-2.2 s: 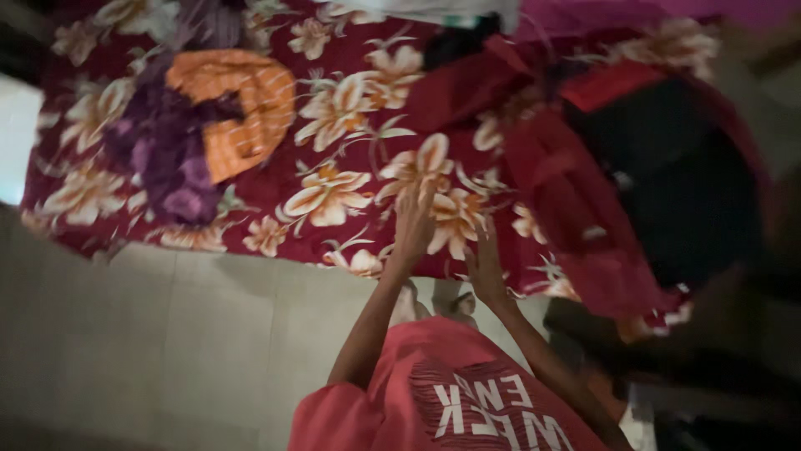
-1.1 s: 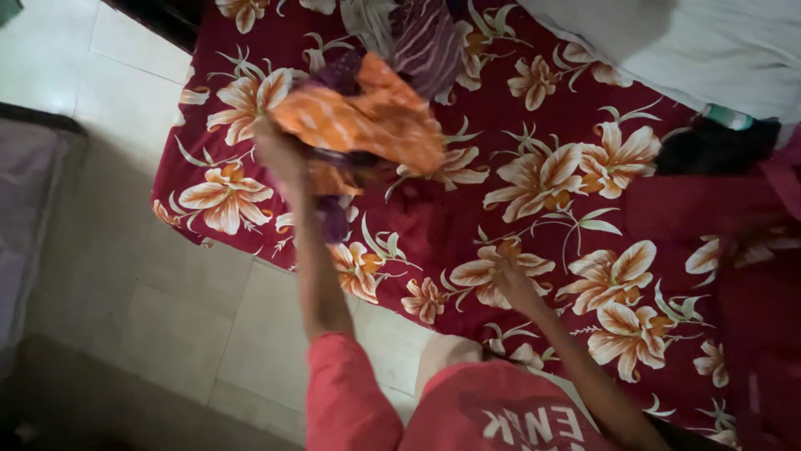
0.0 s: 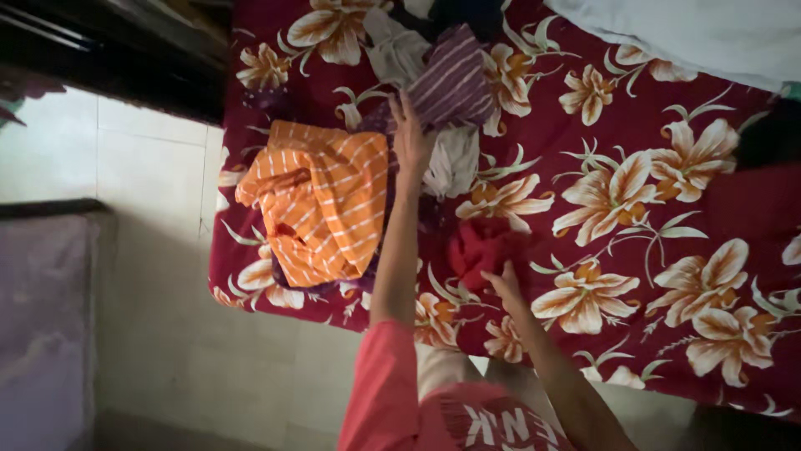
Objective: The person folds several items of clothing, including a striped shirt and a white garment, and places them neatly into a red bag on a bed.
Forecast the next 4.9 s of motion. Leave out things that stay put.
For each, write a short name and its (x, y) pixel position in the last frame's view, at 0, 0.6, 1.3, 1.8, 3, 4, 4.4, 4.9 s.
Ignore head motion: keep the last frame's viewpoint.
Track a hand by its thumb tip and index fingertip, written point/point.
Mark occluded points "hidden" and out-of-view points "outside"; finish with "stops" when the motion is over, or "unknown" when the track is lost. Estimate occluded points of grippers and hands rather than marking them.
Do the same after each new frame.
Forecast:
purple striped pants: (448, 81) (479, 131) outside outside outside outside outside outside
small red cloth: (486, 251) (522, 301) stops
left hand: (434, 132)/(399, 97) (553, 179)/(565, 154) outside outside outside outside outside outside
right hand: (476, 266)/(494, 252) (472, 274)/(456, 253) outside outside outside outside outside outside

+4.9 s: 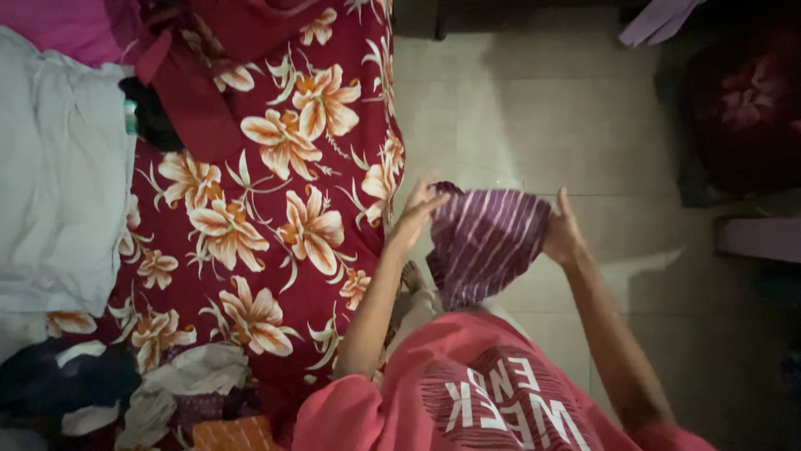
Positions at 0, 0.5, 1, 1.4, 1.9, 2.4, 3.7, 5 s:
purple striped pants: (488, 238) (515, 196) (442, 240) (255, 298) (203, 291) (189, 290) (274, 230) (601, 302)
left hand: (438, 193)/(450, 185) (481, 195)/(476, 192) (428, 270)/(429, 266) (94, 352)/(91, 348) (266, 271)/(270, 257) (336, 239)/(333, 226) (360, 154)/(359, 123) (542, 243)/(576, 241)
right hand: (564, 191)/(524, 201) (602, 199)/(545, 198) (509, 178)/(479, 181) (379, 227)/(385, 207) (399, 252)/(399, 235) (357, 222)/(339, 199) (467, 197)/(465, 192) (663, 309)/(699, 275)

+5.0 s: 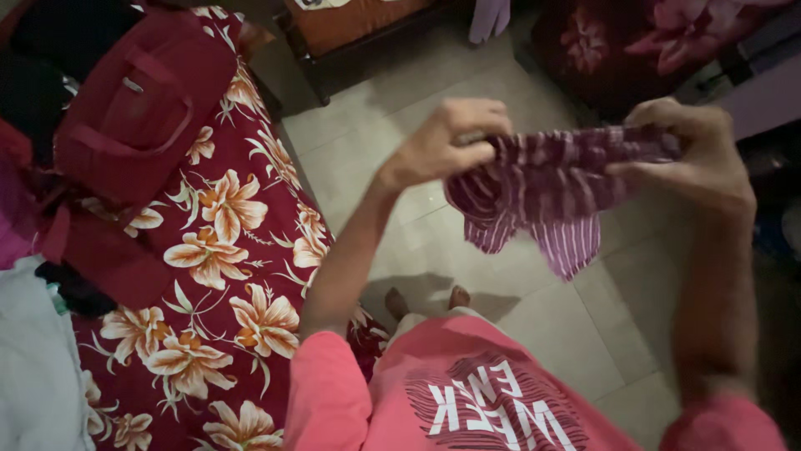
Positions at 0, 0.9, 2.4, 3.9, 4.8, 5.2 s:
purple striped pants: (557, 182) (528, 225) (506, 90) (267, 321) (268, 280) (281, 298)
left hand: (490, 154)/(517, 139) (437, 184)/(442, 164) (504, 37)/(528, 5) outside (305, 297)/(309, 292) (323, 317)/(322, 291)
right hand: (614, 174)/(630, 132) (614, 203)/(612, 191) (440, 197)/(459, 180) (351, 374)/(338, 371) (357, 176)/(361, 171) (408, 209)/(414, 217)

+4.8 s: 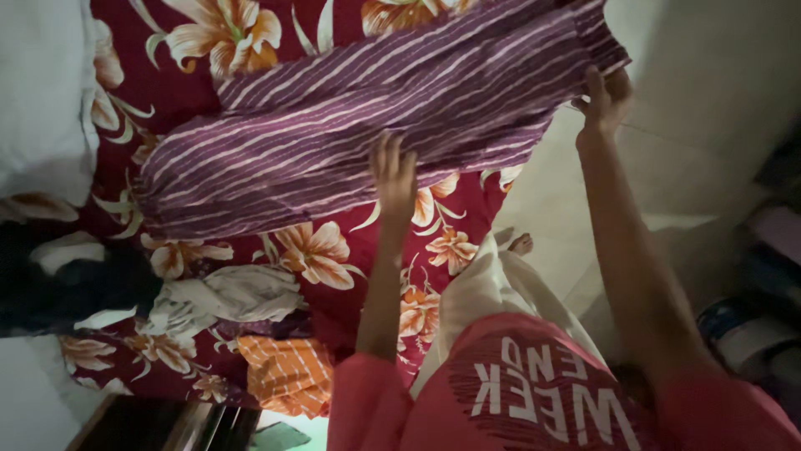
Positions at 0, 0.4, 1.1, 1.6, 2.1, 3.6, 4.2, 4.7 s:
purple striped pants: (382, 115) (375, 140) (391, 154) (437, 248) (357, 120) (272, 170) (222, 192) (275, 189)
left hand: (401, 159)/(410, 158) (410, 200)/(432, 175) (268, 212)/(278, 200) (208, 312)/(192, 310) (189, 236)/(181, 228) (209, 224)/(182, 207) (238, 225)/(228, 227) (291, 244)/(268, 199)
right hand: (590, 70)/(597, 62) (575, 143)/(562, 147) (659, 145)/(644, 135) (761, 144)/(746, 132) (596, 18)/(590, 15) (352, 214)/(335, 197) (380, 217)/(374, 198) (407, 166)/(383, 133)

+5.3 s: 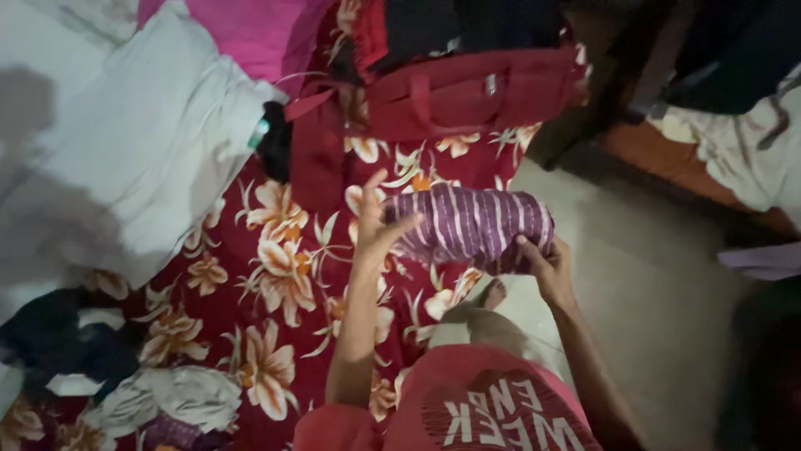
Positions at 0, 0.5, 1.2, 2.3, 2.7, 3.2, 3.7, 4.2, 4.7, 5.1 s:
purple striped pants: (469, 228) (546, 105) (466, 62) (481, 63) (490, 63) (484, 72) (483, 33) (476, 44) (441, 26) (359, 96)
left hand: (416, 210)/(394, 178) (475, 93)/(478, 67) (462, 25)/outside (507, 41)/(501, 10) (462, 123)/(501, 41) (461, 120)/(495, 34) (467, 101)/outside (438, 61)/(469, 21) (400, 76)/(409, 27) (366, 250)/(340, 230)
right hand: (522, 238)/(521, 236) (608, 108)/(619, 73) (525, 42)/(551, 16) (517, 33)/(520, 26) (525, 35)/(527, 19) (513, 50)/(511, 40) (507, 42)/(524, 10) (472, 116)/(503, 43) (443, 101)/(467, 34) (384, 241)/(367, 208)

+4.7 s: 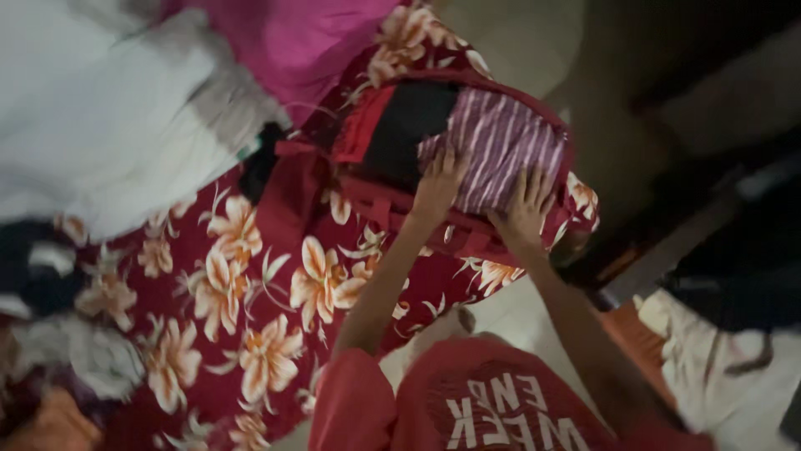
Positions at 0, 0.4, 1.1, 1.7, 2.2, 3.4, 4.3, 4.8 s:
purple striped pants: (498, 150) (405, 194) hidden hidden hidden hidden hidden hidden
orange striped shirt: (63, 423) (63, 423) (63, 423) (63, 423) (63, 423) outside (308, 417) outside
left hand: (449, 178)/(468, 143) (370, 329)/(351, 304) outside outside outside outside outside outside
right hand: (483, 213)/(521, 163) (389, 331)/(382, 294) outside outside outside outside (394, 398)/(408, 368) (458, 334)/(444, 324)

